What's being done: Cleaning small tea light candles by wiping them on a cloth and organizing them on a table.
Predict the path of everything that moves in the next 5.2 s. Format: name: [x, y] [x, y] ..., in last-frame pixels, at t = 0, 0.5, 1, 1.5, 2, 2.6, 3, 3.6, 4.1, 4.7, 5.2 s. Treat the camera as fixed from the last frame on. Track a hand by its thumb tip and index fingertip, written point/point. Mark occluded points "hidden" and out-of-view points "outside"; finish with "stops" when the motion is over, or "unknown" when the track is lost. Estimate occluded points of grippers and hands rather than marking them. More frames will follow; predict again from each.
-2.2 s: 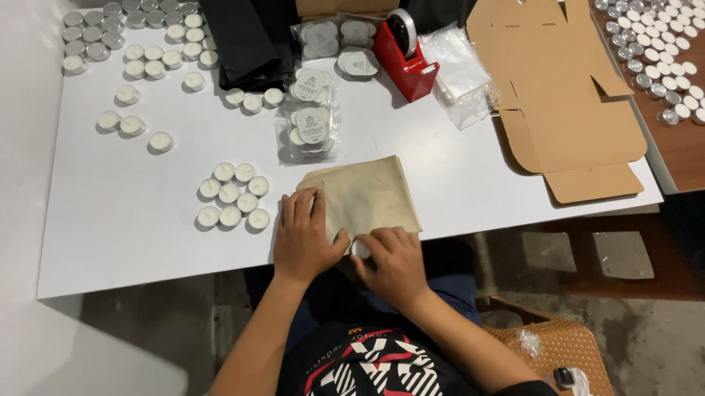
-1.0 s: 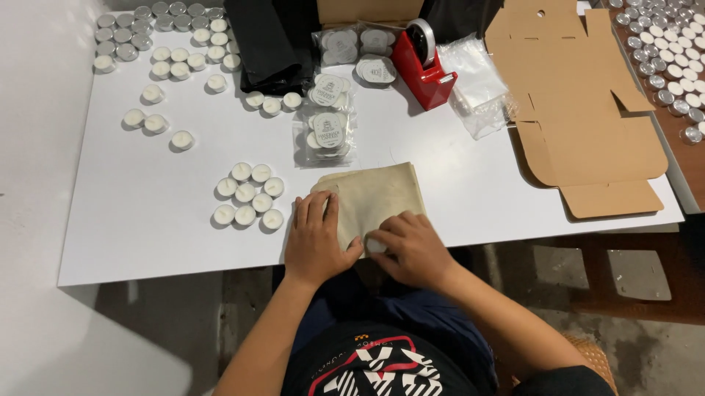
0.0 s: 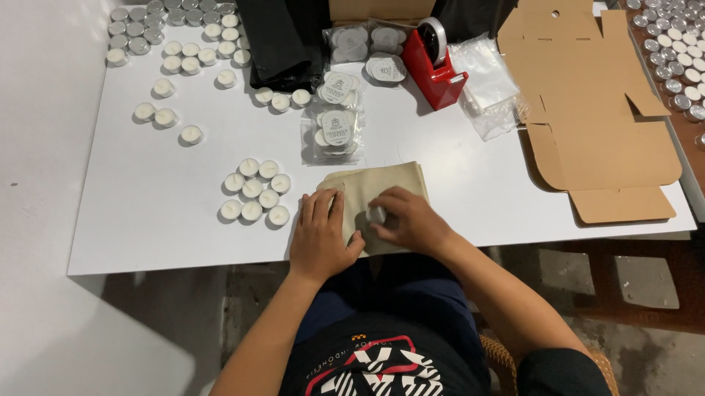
white tea light candle in metal cup: [377, 215] [376, 206] [377, 191] [373, 200] [374, 202] [374, 189] [375, 190] [374, 190] [371, 197] [377, 186] [375, 192]
right hand: [373, 227]/[369, 205] [374, 213]/[377, 195] [378, 193]/[371, 185] [369, 213]/[368, 184] [369, 213]/[369, 195] [373, 202]/[371, 182] [374, 200]/[369, 181] [372, 194]/[369, 183] [369, 206]/[369, 189] [373, 198]/[371, 177] [375, 193]/[371, 185]

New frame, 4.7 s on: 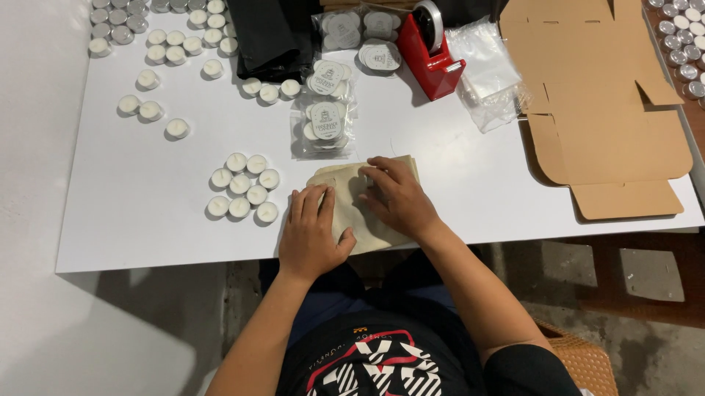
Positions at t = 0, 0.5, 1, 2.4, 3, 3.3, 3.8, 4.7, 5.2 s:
left hand: [349, 231]/[332, 192] [348, 231]/[332, 192] [347, 231]/[331, 191] [348, 231]/[332, 192] [358, 292]/[352, 289] [352, 305]/[346, 308] [372, 320]/[361, 308] [369, 312]/[362, 305] [370, 318]/[357, 306]

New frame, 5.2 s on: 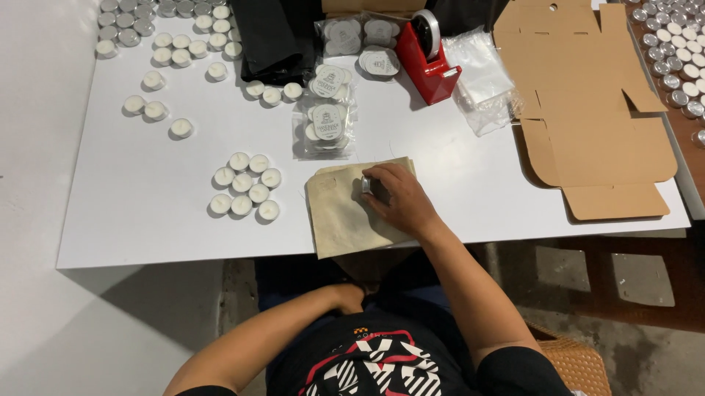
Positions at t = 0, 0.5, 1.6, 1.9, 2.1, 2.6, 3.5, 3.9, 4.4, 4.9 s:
white tea light candle in metal cup: [366, 184] [366, 187] [371, 195] [367, 197] [368, 194] [368, 189] [367, 189] [366, 199] [371, 181] [366, 198]
left hand: [369, 321]/[356, 310] [373, 299]/[366, 297] [370, 222]/[358, 180] stops
right hand: [369, 197]/[366, 174] [368, 197]/[365, 176] [374, 190]/[369, 184] [364, 206]/[366, 187] [364, 203]/[364, 183] [367, 200]/[366, 179] [368, 199]/[362, 180] [363, 208]/[363, 189] [373, 193]/[366, 174] [363, 206]/[365, 188]

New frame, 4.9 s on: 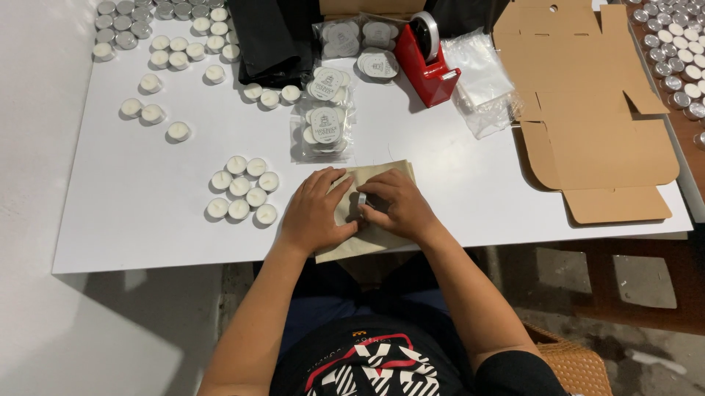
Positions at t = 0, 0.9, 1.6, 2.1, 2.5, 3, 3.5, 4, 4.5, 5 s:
white tea light candle in metal cup: [361, 200] [367, 187] [366, 200] [368, 202] [373, 186] [370, 188] [369, 191] [366, 194] [366, 196] [373, 196]
right hand: [358, 208]/[361, 190] [367, 195]/[368, 178] [363, 208]/[371, 190] [365, 208]/[371, 192] [369, 197]/[377, 179] [369, 195]/[369, 178] [366, 203]/[364, 175] [360, 208]/[364, 168] [364, 205]/[365, 184] [374, 205]/[369, 188]

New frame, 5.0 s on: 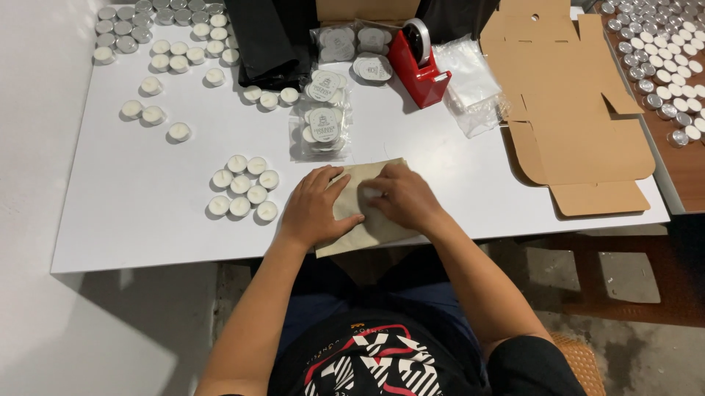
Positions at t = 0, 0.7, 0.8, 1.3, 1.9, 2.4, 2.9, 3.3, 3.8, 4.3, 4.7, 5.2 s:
white tea light candle in metal cup: [372, 191] [418, 133] stops
white tea light candle in metal cup: [266, 211] [266, 211] [266, 211] [266, 211] [268, 211] [347, 202] [360, 197] [379, 174] [350, 213] [368, 190] [353, 206] [362, 197]
left hand: [363, 218]/[348, 178] [363, 219]/[347, 179] [363, 219]/[347, 179] [358, 221]/[346, 181] [276, 221]/[267, 203] [354, 215]/[352, 187] [372, 237]/[347, 178] [371, 239]/[346, 176] [359, 238]/[346, 175] [370, 244]/[347, 175] stops
right hand: [372, 201]/[367, 185] [412, 148]/[425, 113] [417, 147]/[430, 114] [357, 209]/[359, 175] [355, 212]/[358, 177] [360, 207]/[360, 176] [358, 208]/[352, 190] [377, 184]/[375, 169] [349, 226]/[343, 207] [367, 201]/[363, 185] [352, 219]/[348, 200] [363, 209]/[358, 189]

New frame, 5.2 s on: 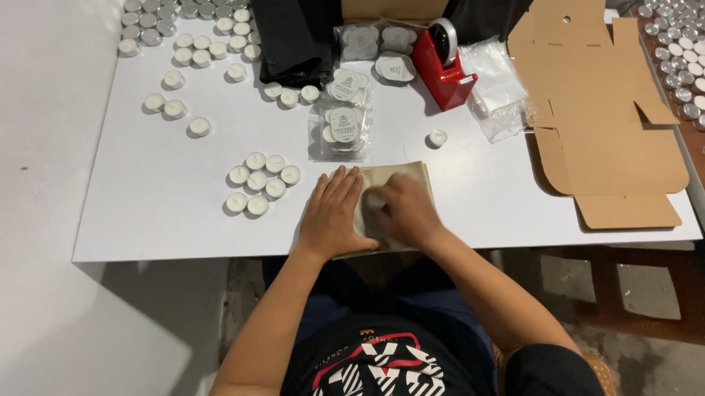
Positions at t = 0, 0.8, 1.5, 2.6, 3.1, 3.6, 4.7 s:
white tea light candle in metal cup: [376, 200] [393, 180] [382, 219] [395, 196] [396, 191] [369, 237] [422, 240]
left hand: [378, 248]/[362, 180] [385, 248]/[358, 180] [384, 248]/[357, 178] [388, 245]/[357, 179] [355, 206]/[356, 178] [353, 202]/[356, 178] [369, 209]/[357, 179]
right hand: [376, 213]/[372, 192] [391, 192]/[390, 173] [380, 229]/[378, 212] [395, 205]/[393, 187] [394, 201]/[394, 184] [368, 248]/[362, 228] [420, 247]/[423, 231]

